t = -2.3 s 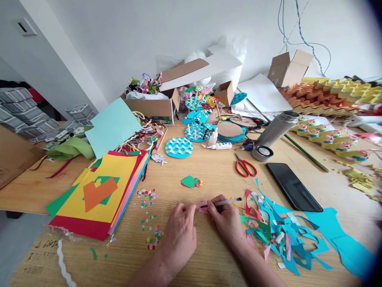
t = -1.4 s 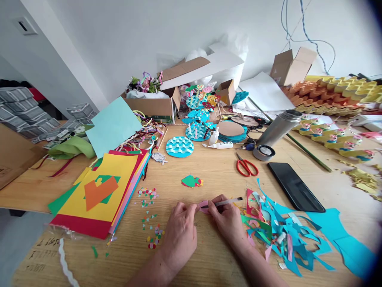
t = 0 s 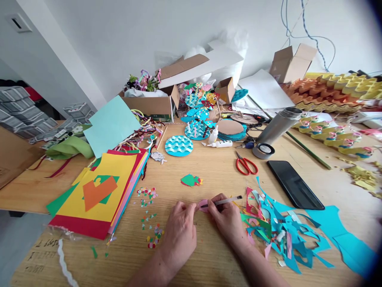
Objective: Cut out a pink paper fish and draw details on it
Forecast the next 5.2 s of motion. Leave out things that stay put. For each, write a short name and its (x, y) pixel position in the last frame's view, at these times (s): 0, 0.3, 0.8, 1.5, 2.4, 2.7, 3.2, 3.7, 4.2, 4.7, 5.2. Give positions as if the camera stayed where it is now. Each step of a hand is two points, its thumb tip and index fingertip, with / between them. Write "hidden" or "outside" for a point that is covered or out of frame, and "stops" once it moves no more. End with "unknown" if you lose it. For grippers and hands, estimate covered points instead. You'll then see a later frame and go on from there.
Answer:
pen with black tip: (221, 202) (221, 202) (222, 202) (221, 203) (221, 202) (221, 203) (230, 202) (225, 201) (225, 202) (225, 192) (222, 193)
left hand: (187, 225)/(202, 206) (187, 225)/(201, 207) (188, 226)/(201, 208) (187, 225)/(201, 207) (187, 225)/(202, 208) (187, 226)/(202, 207) (186, 226)/(201, 210) (188, 221)/(202, 214) (196, 227)/(205, 215) (196, 227)/(207, 212) (198, 227)/(207, 210)
right hand: (208, 200)/(209, 208) (208, 200)/(209, 208) (208, 201)/(209, 208) (207, 201)/(209, 208) (207, 201)/(209, 208) (207, 202)/(208, 209) (215, 199)/(216, 206) (212, 198)/(213, 204) (211, 198)/(213, 202) (210, 191)/(212, 193) (209, 193)/(214, 199)

